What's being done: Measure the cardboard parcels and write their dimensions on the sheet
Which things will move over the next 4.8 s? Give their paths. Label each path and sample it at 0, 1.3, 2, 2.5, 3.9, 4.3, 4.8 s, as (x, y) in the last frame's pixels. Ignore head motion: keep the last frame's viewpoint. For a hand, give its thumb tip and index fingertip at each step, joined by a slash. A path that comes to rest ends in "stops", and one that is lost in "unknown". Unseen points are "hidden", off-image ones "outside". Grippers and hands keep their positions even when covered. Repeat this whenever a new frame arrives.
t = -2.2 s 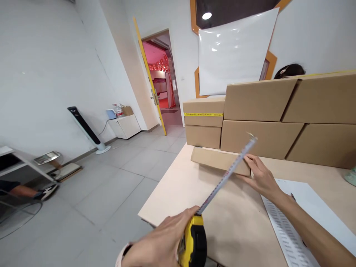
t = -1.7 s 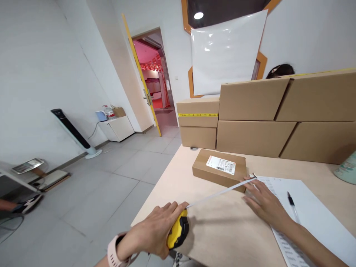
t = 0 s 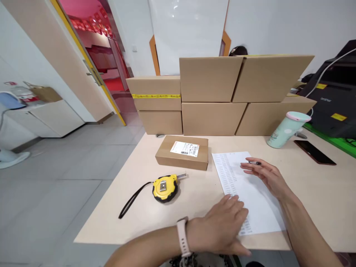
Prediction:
black and clear pen: (251, 163) (264, 174) stops
left hand: (255, 260)/(249, 211) (267, 252)/(251, 197) stops
right hand: (252, 165)/(245, 161) (238, 173)/(246, 180) stops

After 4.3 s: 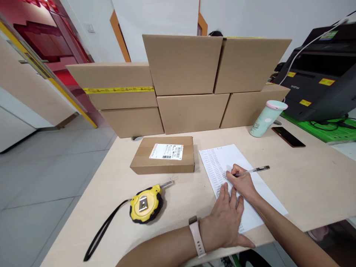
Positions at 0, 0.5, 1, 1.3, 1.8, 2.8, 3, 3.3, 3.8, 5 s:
black and clear pen: (251, 171) (252, 170) (253, 170) (254, 169) (253, 169) (255, 176) (240, 180) (237, 172) stops
right hand: (228, 172)/(236, 177) (229, 172)/(236, 177) (229, 172)/(236, 177) (230, 172)/(237, 176) (230, 172)/(237, 177) (232, 166)/(235, 168) (237, 166)/(230, 165) (244, 163)/(237, 155) (245, 161)/(240, 155) (243, 163)/(239, 162)

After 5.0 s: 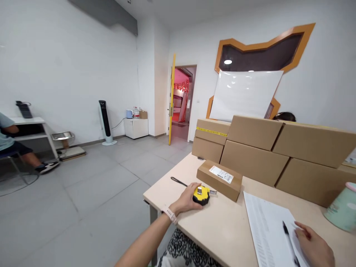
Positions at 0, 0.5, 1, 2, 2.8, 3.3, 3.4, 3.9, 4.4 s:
yellow and black tape measure: (201, 195) (201, 190) (210, 173) (196, 159) (191, 165) stops
left hand: (203, 206)/(202, 185) (204, 192)/(204, 183) (210, 163)/(210, 167) (196, 151)/(199, 155) (190, 159)/(192, 161) stops

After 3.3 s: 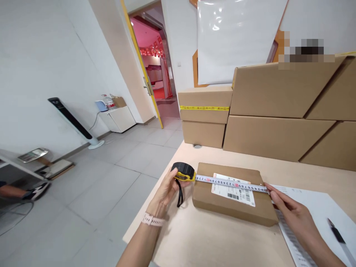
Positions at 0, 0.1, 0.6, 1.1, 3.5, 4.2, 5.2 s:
yellow and black tape measure: (183, 173) (184, 173) (183, 173) (183, 173) hidden outside outside
right hand: (270, 192)/(266, 184) (270, 192)/(265, 184) (269, 192)/(264, 185) (269, 193)/(265, 186) (231, 167)/(228, 168) stops

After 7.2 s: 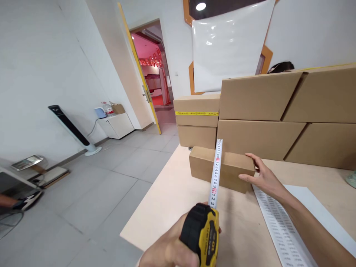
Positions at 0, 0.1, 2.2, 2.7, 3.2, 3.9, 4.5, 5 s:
yellow and black tape measure: (201, 234) (200, 233) (208, 242) (211, 247) (215, 252) (214, 247) (196, 205) (191, 201)
black and clear pen: (304, 224) (304, 224) (304, 224) (304, 224) (304, 224) (304, 224) (333, 229) (351, 232)
left hand: outside/(211, 215) (190, 266)/(212, 214) (215, 233)/(218, 245) unknown
right hand: (240, 173)/(244, 155) (240, 174)/(244, 155) (235, 155)/(225, 156) (235, 155)/(226, 156) (247, 144)/(242, 141) (276, 234)/(268, 221) (337, 221)/(320, 213) (321, 215)/(303, 213)

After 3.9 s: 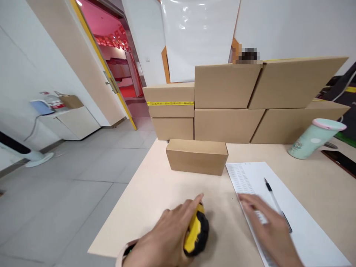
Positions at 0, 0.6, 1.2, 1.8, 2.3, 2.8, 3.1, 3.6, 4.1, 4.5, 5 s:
yellow and black tape measure: (195, 231) (177, 197) (172, 195) stops
black and clear pen: (277, 204) (283, 195) (295, 199) (293, 193) stops
left hand: (186, 252)/(200, 195) (171, 207)/(183, 177) (292, 261)/(272, 214) (283, 249)/(263, 208) stops
right hand: (244, 205)/(239, 196) (283, 183)/(273, 180) (274, 182)/(263, 183) (258, 187)/(272, 198) (258, 188)/(270, 199) (259, 189)/(270, 198) stops

